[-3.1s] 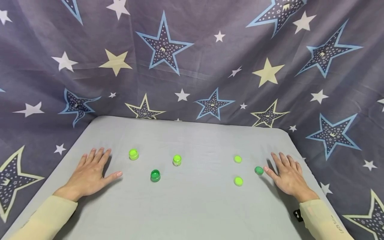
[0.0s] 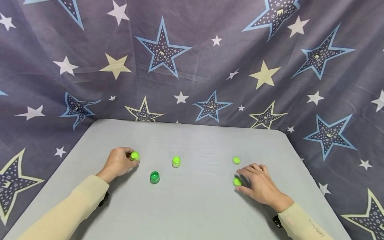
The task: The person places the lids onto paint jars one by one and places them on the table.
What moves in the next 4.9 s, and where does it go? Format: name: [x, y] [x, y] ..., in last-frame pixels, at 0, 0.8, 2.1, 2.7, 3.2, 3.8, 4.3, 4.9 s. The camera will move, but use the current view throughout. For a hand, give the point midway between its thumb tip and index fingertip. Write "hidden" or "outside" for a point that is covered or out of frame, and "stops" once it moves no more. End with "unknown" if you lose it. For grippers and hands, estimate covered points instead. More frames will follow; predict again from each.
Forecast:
lime green paint jar: [134, 157] [146, 158] [172, 172] [179, 180] [185, 185] [191, 188] [196, 192] [199, 193]
lime green lid: [237, 182] [237, 182] [235, 180] [234, 179] [231, 179] [228, 180] [225, 180] [220, 181]
left hand: [133, 157] [144, 159] [170, 174] [177, 184] [183, 189] [190, 192] [194, 195] [197, 196]
right hand: [231, 179] [228, 182] [228, 180] [226, 179] [223, 179] [219, 179] [215, 180] [210, 181]

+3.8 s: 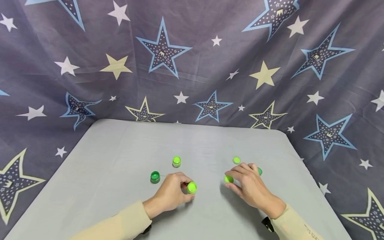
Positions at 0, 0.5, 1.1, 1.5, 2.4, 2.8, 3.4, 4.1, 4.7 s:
lime green paint jar: [191, 188] [196, 191] [199, 193] [201, 193] stops
lime green lid: [229, 179] [225, 179] [220, 181] [216, 182] [207, 188] stops
left hand: [190, 192] [195, 195] [198, 196] [199, 196] [202, 193] stops
right hand: [219, 179] [215, 179] [210, 181] [207, 182] [199, 188] [198, 191] stops

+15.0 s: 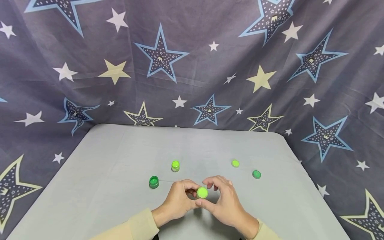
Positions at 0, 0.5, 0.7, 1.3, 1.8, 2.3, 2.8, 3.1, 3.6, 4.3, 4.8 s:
lime green paint jar: [202, 195] [202, 195] [202, 195] [201, 194] [201, 194] [201, 194] [199, 192] [196, 192] [189, 187] [167, 174] [150, 167]
lime green lid: [202, 192] [203, 193] [202, 192] [202, 191] [202, 191] [202, 191] [200, 190] [197, 189] [189, 185] [167, 172] [149, 164]
left hand: [199, 196] [199, 197] [199, 196] [199, 195] [199, 195] [199, 195] [197, 194] [196, 192] [188, 189] [165, 175] [148, 167]
right hand: [195, 192] [195, 193] [195, 193] [195, 193] [195, 193] [194, 192] [195, 191] [196, 189] [201, 191] [206, 193] [212, 192]

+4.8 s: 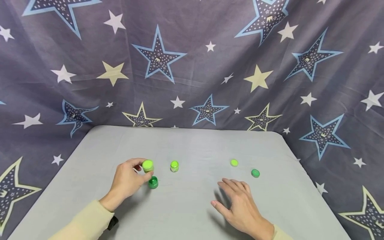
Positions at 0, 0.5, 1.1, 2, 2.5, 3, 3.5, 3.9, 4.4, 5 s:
lime green paint jar: [148, 167] [135, 164] [125, 166] [123, 170] stops
lime green lid: [148, 165] [134, 162] [125, 164] [122, 168] stops
left hand: [146, 167] [134, 164] [124, 166] [121, 165] [132, 167] [144, 177] [148, 181] [150, 182] [152, 184] [153, 185]
right hand: [210, 191] [214, 191] [218, 191] [222, 191] [223, 192] [225, 191] stops

